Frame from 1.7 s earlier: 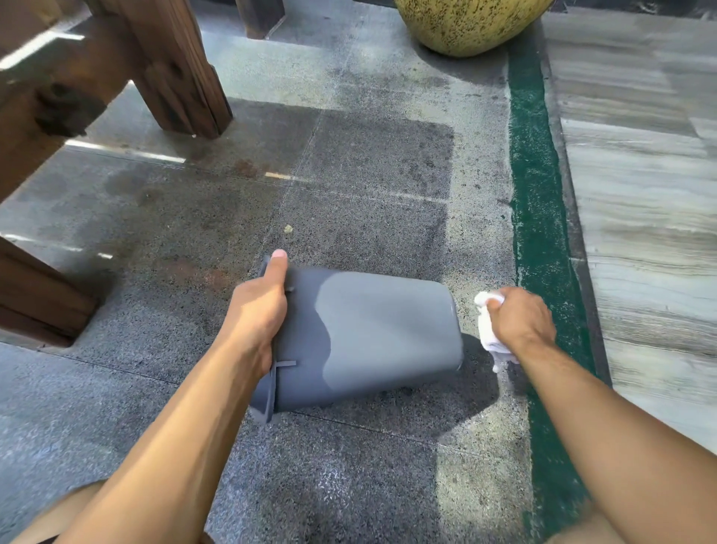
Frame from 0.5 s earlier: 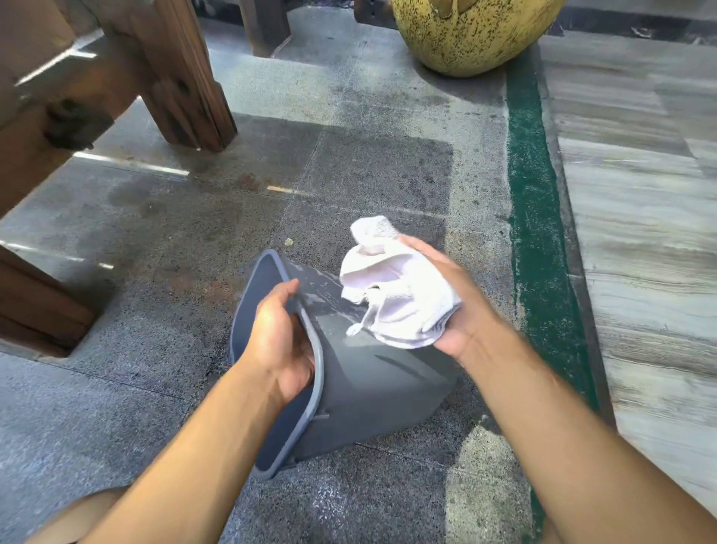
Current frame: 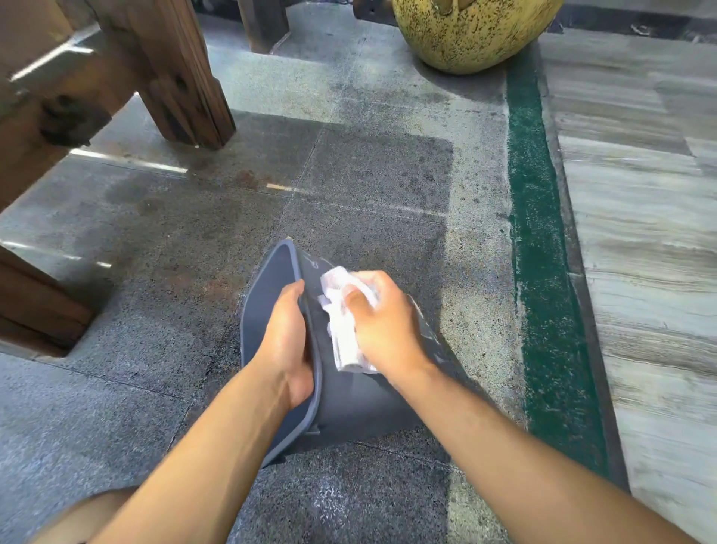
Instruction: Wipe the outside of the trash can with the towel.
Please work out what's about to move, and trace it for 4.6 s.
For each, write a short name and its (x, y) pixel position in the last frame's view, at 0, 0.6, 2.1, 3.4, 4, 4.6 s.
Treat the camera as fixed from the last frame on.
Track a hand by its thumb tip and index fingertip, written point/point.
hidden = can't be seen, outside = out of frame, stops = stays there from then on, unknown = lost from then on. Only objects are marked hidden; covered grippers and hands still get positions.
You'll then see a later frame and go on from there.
gray plastic trash can: (334, 365) (333, 356) (325, 360) (324, 343) (330, 340) (337, 369)
white towel: (345, 320) (329, 323) (369, 341) (423, 365) (434, 350) (410, 313)
left hand: (310, 280)/(352, 297) (318, 290)/(352, 304) (286, 308)/(297, 324) (260, 302)/(269, 315) (289, 303)/(296, 313) (320, 288)/(324, 300)
right hand: (351, 292)/(348, 283) (327, 301)/(321, 284) (373, 317)/(373, 313) (432, 342)/(434, 343) (441, 326)/(445, 323) (410, 290)/(413, 301)

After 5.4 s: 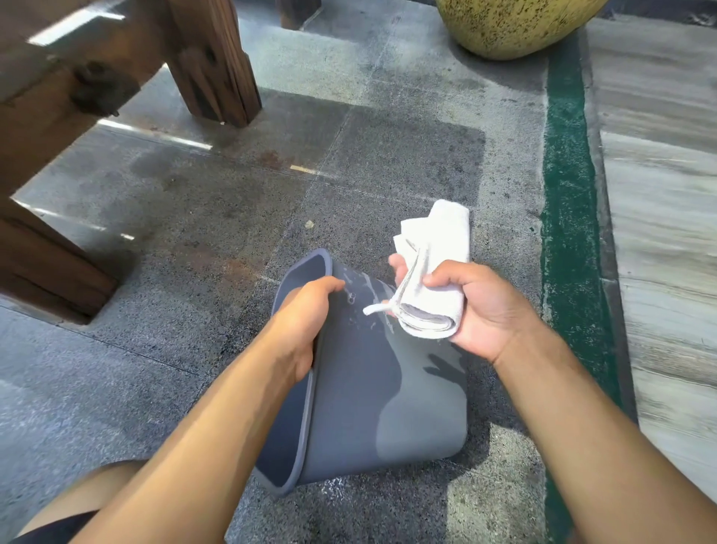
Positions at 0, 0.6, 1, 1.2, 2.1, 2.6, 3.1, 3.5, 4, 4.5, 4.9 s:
gray plastic trash can: (358, 376) (357, 389) (357, 391) (354, 398) (353, 405) (355, 405) (358, 396) (363, 400) (369, 406) (375, 412) (373, 377)
white towel: (431, 273) (409, 278) (384, 291) (377, 292) (359, 293) (372, 310) (390, 316) (415, 327) (446, 341) (467, 349) (489, 365)
left hand: (341, 287)/(360, 298) (337, 257)/(369, 290) (331, 255)/(376, 293) (340, 261)/(378, 289) (340, 263)/(378, 317) (349, 266)/(332, 328) (334, 263)/(323, 328) (331, 271)/(315, 335) (343, 279)/(318, 341) (348, 284)/(325, 349) (348, 269)/(321, 338)
right hand: (420, 290)/(394, 253) (424, 243)/(392, 238) (376, 264)/(377, 268) (373, 258)/(400, 253) (376, 271)/(368, 273) (389, 279)/(383, 281) (407, 286)/(399, 289) (428, 302)/(413, 303) (462, 315)/(454, 317) (484, 327)/(478, 330) (509, 335)/(509, 343)

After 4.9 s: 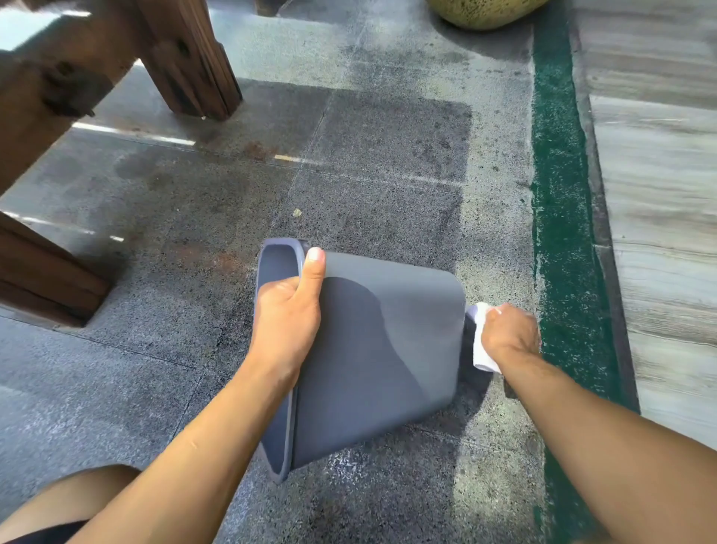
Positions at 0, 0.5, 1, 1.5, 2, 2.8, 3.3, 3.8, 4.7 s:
gray plastic trash can: (353, 350) (339, 346) (335, 346) (325, 346) (326, 345) (328, 343) (324, 342) (330, 328) (343, 319)
white towel: (482, 337) (474, 267) (477, 288) (450, 335) (442, 313) (444, 271) (449, 311) (460, 286) (422, 268)
left hand: (321, 245)/(298, 315) (295, 227)/(341, 258) (309, 254)/(332, 263) (292, 245)/(320, 258) (290, 244)/(318, 257) (315, 278)/(313, 270) (304, 274)/(309, 271) (311, 223)/(340, 238) (321, 186)/(375, 207)
right hand: (499, 306)/(500, 314) (493, 237)/(479, 236) (493, 260)/(492, 258) (458, 304)/(461, 303) (445, 281)/(442, 276) (453, 252)/(455, 248) (452, 281)/(458, 287) (464, 257)/(443, 238) (379, 269)/(404, 274)

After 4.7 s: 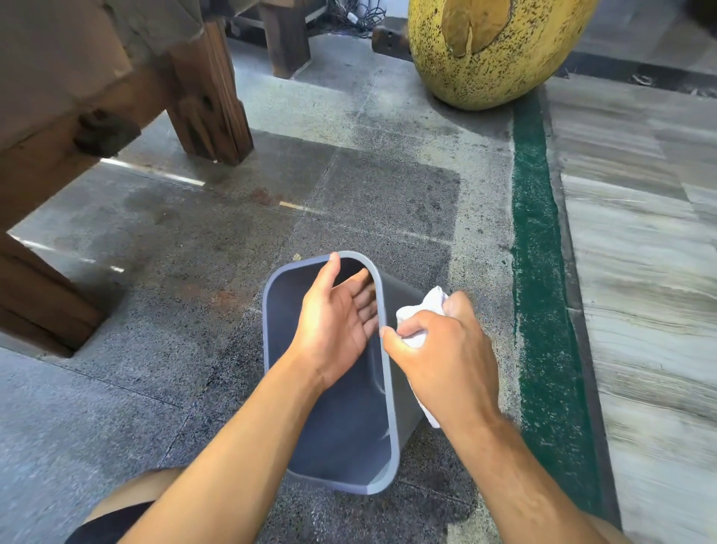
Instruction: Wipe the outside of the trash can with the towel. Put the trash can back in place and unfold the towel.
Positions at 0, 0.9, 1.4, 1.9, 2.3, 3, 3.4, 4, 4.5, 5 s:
gray plastic trash can: (347, 372) (379, 324) (340, 328) (246, 328) (247, 321) (169, 260) stops
white towel: (421, 331) (461, 340) (427, 345) (333, 347) (348, 346) (304, 452) hidden hidden hidden hidden
left hand: (338, 253)/(380, 271) (320, 328)/(311, 317) (270, 342)/(280, 326) (183, 341)/(176, 326) (181, 339)/(179, 342) (238, 419)/(283, 430) unknown
right hand: (384, 329)/(404, 335) (442, 302)/(453, 329) (405, 306)/(435, 338) (308, 306)/(327, 340) (334, 306)/(338, 318) (264, 394)/(327, 315) unknown

